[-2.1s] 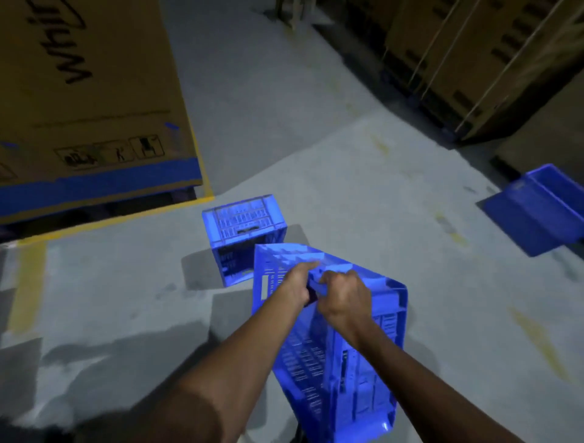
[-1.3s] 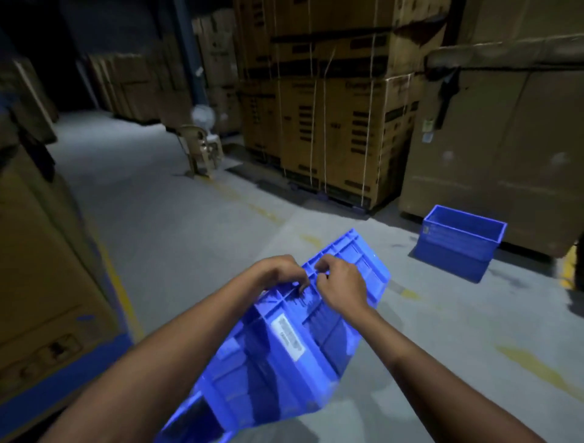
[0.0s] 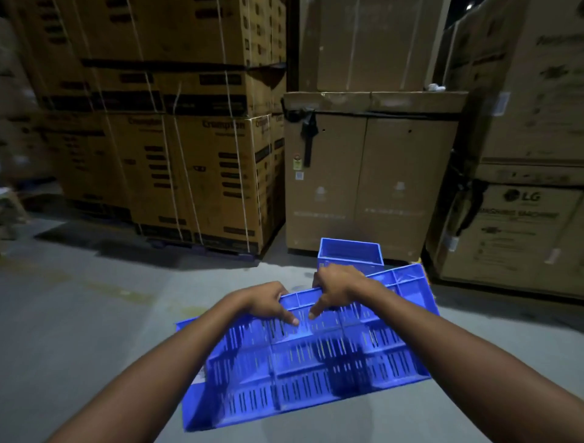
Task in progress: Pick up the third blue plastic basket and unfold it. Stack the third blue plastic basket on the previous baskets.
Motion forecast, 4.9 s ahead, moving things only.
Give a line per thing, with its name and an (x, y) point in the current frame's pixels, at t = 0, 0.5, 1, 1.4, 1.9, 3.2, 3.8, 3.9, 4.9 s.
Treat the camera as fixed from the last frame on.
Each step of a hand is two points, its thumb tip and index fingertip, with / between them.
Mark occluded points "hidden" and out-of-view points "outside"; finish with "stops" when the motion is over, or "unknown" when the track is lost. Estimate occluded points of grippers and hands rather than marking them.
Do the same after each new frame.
blue plastic basket: (308, 352) (337, 274) (333, 238) (322, 212) (332, 201) (308, 232) (313, 232) (314, 232) (340, 236)
left hand: (297, 324)/(286, 318) (341, 247)/(335, 241) (325, 234)/(321, 227) (315, 210)/(314, 206) (323, 206)/(323, 205) (299, 246)/(302, 242) (307, 237)/(308, 238) (308, 237)/(310, 238) (334, 240)/(336, 241)
right hand: (307, 317)/(325, 301) (358, 258)/(359, 250) (345, 233)/(347, 228) (330, 217)/(336, 213) (341, 209)/(339, 210) (317, 240)/(316, 241) (322, 239)/(321, 240) (323, 240)/(322, 240) (350, 244)/(349, 244)

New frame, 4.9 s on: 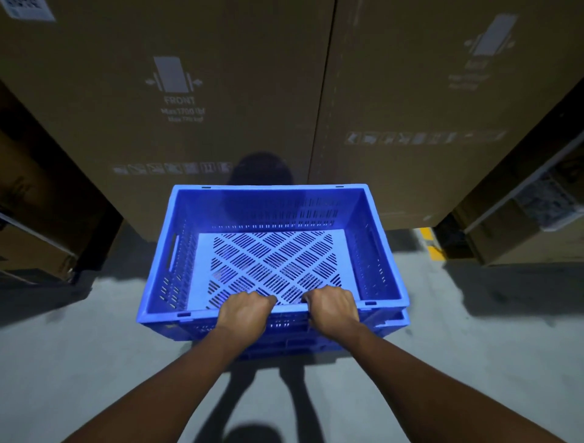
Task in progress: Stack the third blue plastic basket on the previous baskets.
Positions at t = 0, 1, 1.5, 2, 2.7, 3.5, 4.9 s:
blue plastic basket: (274, 260) (313, 258) (314, 259) (304, 267) stops
left hand: (255, 307)/(263, 305) (315, 318)/(311, 303) (312, 318)/(302, 297) (338, 282)/(315, 247) unknown
right hand: (316, 311)/(310, 303) (356, 307)/(352, 299) (354, 318)/(352, 301) (358, 301)/(368, 250) unknown

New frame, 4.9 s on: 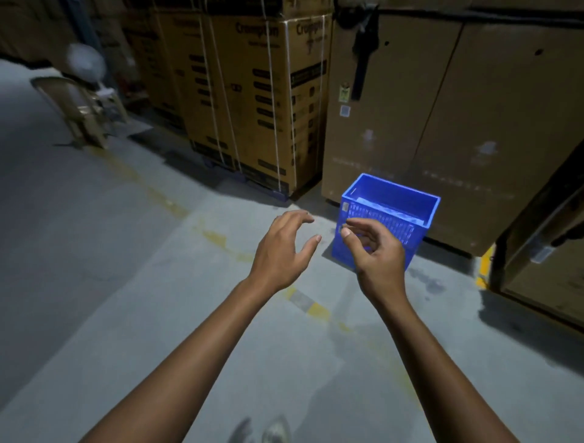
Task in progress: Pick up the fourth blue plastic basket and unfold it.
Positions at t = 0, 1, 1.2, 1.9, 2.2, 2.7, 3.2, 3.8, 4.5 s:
left hand: (318, 235)/(313, 220) outside outside unknown
right hand: (346, 229)/(348, 221) outside outside outside outside outside outside outside outside

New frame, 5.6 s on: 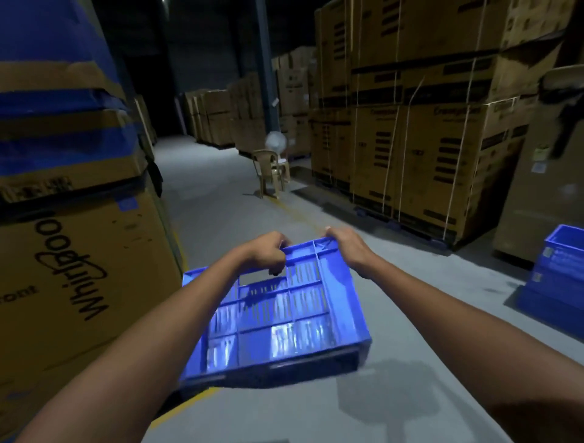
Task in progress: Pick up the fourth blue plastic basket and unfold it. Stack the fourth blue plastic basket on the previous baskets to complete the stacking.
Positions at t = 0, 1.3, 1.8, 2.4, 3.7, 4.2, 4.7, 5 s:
blue plastic basket with dusty base: (274, 315) (475, 234) (482, 226) (539, 198) (550, 176) (547, 190) (538, 209) (537, 212)
left hand: (272, 268)/(282, 270) (459, 174)/(438, 185) (489, 196)/(466, 193) (540, 186)/(535, 179) (533, 183)/(536, 183) (536, 194)/(538, 195) (527, 208)/(528, 211) (525, 212)/(526, 214)
right hand: (325, 231)/(319, 246) (454, 182)/(456, 192) (503, 186)/(506, 200) (542, 184)/(558, 183) (558, 181)/(556, 183) (558, 197)/(556, 197) (547, 212)/(545, 214) (546, 214)/(544, 216)

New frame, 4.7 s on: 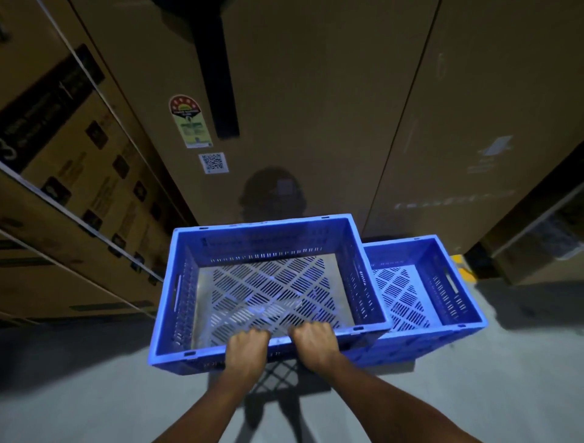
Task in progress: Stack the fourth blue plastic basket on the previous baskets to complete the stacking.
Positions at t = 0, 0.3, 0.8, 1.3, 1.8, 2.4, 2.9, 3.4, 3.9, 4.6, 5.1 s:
blue plastic basket with dusty base: (269, 292) (269, 291) (276, 286) (317, 283) (372, 278) (406, 273) (408, 271) (406, 272) (415, 272) (407, 274) (410, 273)
left hand: (256, 342)/(261, 337) (258, 341)/(262, 336) (270, 328)/(274, 324) (312, 327)/(315, 320) (368, 322)/(371, 314) (403, 318)/(405, 310) (406, 320)/(407, 312) (412, 320)/(406, 312) (411, 297)/(393, 289) (340, 298)/(335, 307) (401, 297)/(389, 300)
right hand: (301, 337)/(296, 332) (299, 332)/(296, 331) (307, 330)/(309, 323) (349, 327)/(349, 319) (407, 320)/(406, 313) (445, 313)/(440, 305) (445, 314)/(441, 307) (441, 312)/(441, 304) (408, 336)/(404, 310) (359, 326)/(358, 321) (415, 326)/(410, 314)

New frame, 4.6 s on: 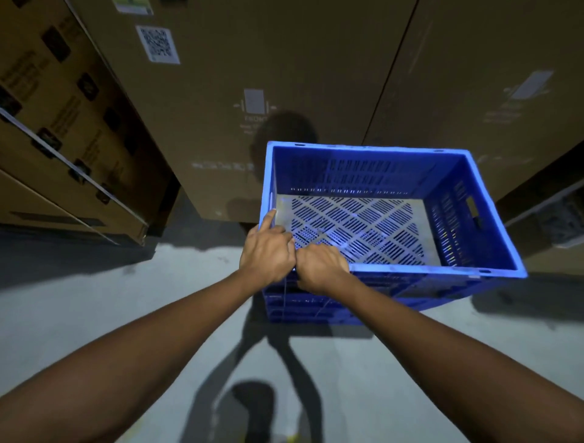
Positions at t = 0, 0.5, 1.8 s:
left hand: (289, 238)/(283, 248) (361, 248)/(348, 251) (474, 251)/(458, 239)
right hand: (304, 272)/(304, 267) (368, 282)/(368, 269) (469, 279)/(458, 255)

